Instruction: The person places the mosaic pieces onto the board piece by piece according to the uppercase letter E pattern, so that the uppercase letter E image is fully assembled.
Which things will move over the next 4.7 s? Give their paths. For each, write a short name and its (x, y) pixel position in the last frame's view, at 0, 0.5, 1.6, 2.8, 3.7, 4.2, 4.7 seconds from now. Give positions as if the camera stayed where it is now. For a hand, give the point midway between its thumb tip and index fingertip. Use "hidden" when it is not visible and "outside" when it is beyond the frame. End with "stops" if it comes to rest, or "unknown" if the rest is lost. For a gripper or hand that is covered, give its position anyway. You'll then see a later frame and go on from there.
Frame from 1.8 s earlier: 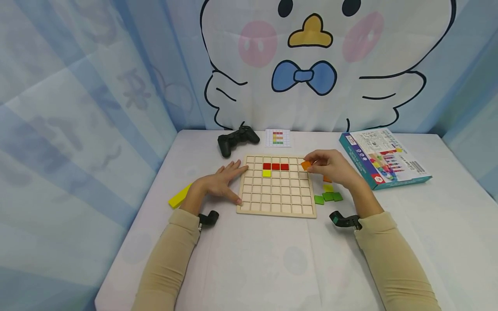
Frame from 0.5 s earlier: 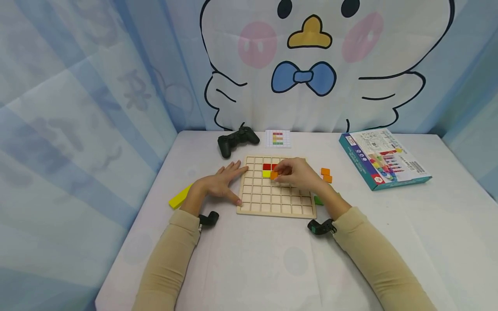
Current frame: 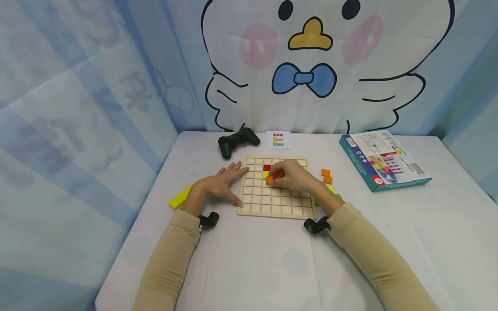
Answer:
right hand: (270, 180) (269, 181) (269, 181) (309, 164) (324, 177) stops

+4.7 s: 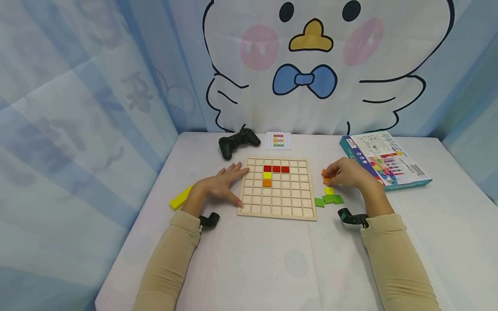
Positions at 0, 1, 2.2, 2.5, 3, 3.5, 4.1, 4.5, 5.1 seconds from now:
orange square tile: (327, 181) (319, 175) (291, 165) (287, 167) (280, 174) (277, 181) stops
right hand: (324, 180) (318, 171) (293, 165) (289, 167) (281, 174) (278, 181) (278, 184) (279, 182) (290, 165)

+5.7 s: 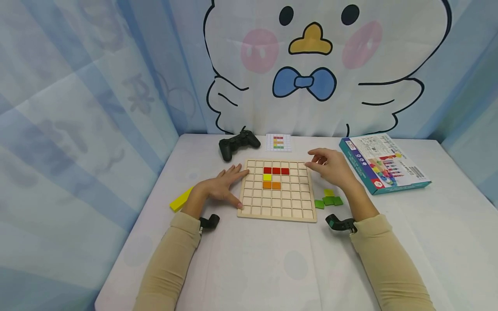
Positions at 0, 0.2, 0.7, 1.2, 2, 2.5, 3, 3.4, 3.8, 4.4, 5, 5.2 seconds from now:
orange square tile: (325, 175) (325, 175) (325, 175) (325, 175) (324, 175) (322, 174) (314, 168) (306, 165) (297, 169) (290, 177) (286, 182) (286, 183)
right hand: (307, 159) (312, 159) (318, 163) (319, 168) (321, 172) (320, 172) (315, 166) (307, 165) (299, 169) (291, 177) (288, 183) (288, 185)

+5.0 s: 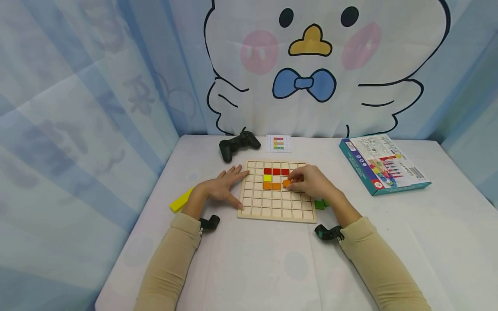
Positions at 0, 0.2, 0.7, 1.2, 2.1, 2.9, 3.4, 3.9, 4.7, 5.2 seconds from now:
yellow square tile: (329, 193) (329, 193) (329, 193) (329, 193) (329, 193) (329, 193) (329, 193) (328, 192) (323, 187) (319, 180)
right hand: (288, 184) (289, 186) (288, 188) (288, 188) (313, 174) (327, 187) (329, 193) (329, 192) (324, 185) (317, 177)

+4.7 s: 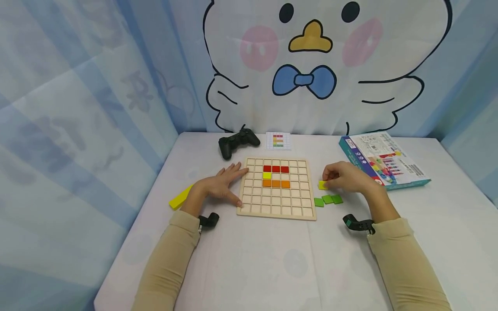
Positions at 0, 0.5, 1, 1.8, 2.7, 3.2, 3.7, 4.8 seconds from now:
yellow square tile: (323, 185) (319, 178) (309, 173) (284, 160) (273, 171) (270, 179) (267, 188) (266, 191)
right hand: (324, 183) (316, 174) (309, 171) (287, 160) (276, 172) (272, 180) (269, 188) (269, 190)

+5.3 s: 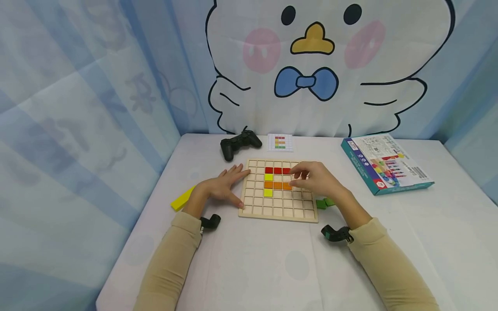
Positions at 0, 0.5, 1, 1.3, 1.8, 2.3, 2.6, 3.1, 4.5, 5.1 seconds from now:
green square tile: (321, 204) (321, 204) (321, 204) (321, 204) (320, 204) (319, 203) (319, 204) (319, 201) (296, 177) (286, 178)
right hand: (290, 179) (309, 177) (316, 194) (319, 201) (319, 202) (319, 202) (320, 203) (319, 201) (297, 177) (287, 179)

